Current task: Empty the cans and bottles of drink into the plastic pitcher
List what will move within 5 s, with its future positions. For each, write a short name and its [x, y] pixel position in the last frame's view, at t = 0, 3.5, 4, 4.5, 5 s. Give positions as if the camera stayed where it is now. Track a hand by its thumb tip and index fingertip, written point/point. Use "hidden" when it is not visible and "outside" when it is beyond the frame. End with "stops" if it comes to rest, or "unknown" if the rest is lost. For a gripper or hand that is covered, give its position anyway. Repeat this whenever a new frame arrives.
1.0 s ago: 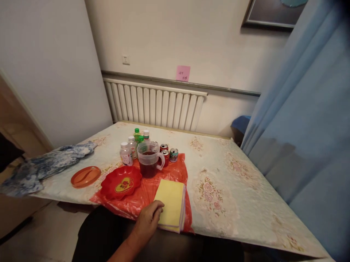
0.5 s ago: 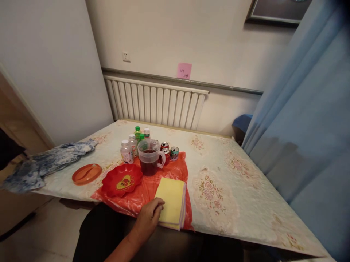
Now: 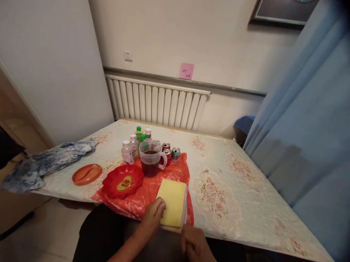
left hand: [165, 202]/[163, 212] [167, 188]/[169, 194] [165, 198]/[170, 200] unknown
right hand: [181, 232]/[183, 248] [180, 184]/[178, 194] [177, 161]/[179, 157] [172, 154]/[177, 146] [179, 158]/[183, 147]

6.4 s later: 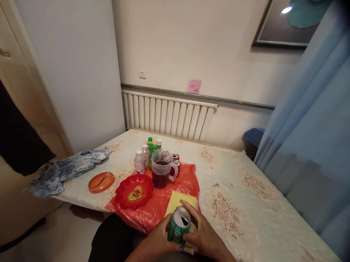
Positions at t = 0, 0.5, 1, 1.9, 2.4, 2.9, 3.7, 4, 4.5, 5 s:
green drink can: [179, 225] [163, 221] [151, 220] [144, 221] [148, 223] [153, 223] [156, 221] stops
clear plastic pitcher: [161, 170] [161, 170] [161, 170] [165, 165] [179, 173] [182, 183] [187, 198] stops
left hand: [181, 252]/[183, 216] [166, 239]/[165, 210] [155, 237]/[153, 210] [146, 236]/[147, 210] [151, 240]/[150, 212] [155, 241]/[154, 213] [159, 236]/[157, 211] stops
right hand: [188, 241]/[181, 202] [183, 189]/[182, 186] [173, 164]/[172, 171] [177, 155]/[180, 163] [194, 164]/[198, 174] unknown

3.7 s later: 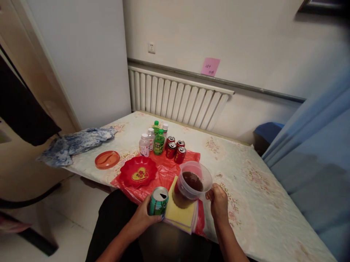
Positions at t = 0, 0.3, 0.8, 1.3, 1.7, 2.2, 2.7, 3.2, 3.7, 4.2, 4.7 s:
clear plastic pitcher: [190, 185] [191, 185] [191, 185] [190, 185] [188, 184] [202, 175] [209, 187] [205, 200] [202, 202] [200, 203] [199, 204]
right hand: [214, 184]/[213, 195] [214, 185]/[213, 196] [214, 185]/[213, 196] [213, 185]/[212, 196] [210, 183]/[210, 194] [226, 175]/[227, 187] [233, 178]/[237, 192] [225, 184]/[234, 200] [220, 188]/[232, 202] [216, 189]/[230, 202] [213, 188]/[227, 201]

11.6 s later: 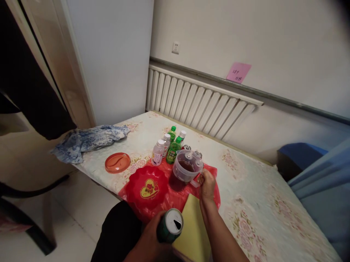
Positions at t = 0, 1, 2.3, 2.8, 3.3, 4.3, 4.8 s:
green drink can: [170, 226] [194, 240] [237, 183] [231, 179] stops
left hand: [172, 246]/[171, 214] [189, 260]/[192, 223] unknown
right hand: [204, 170]/[204, 179] [197, 259]/[193, 220] [231, 182]/[236, 179] [225, 178]/[231, 175] [224, 181]/[230, 177] [212, 219]/[210, 210] [211, 220]/[208, 211]

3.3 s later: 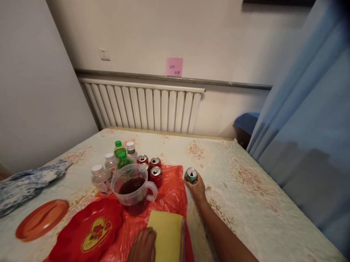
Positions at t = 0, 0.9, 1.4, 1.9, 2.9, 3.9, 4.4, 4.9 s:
red drink can: [156, 176] [156, 176] [156, 176] [156, 176] [156, 176] [156, 176] [164, 181] [174, 186]
left hand: [151, 242]/[156, 234] [151, 249]/[158, 244] outside unknown
right hand: [188, 181]/[194, 172] [175, 236]/[174, 224] [175, 237]/[172, 226] [174, 238]/[171, 229] [174, 237]/[171, 230] [161, 187]/[165, 175] unknown

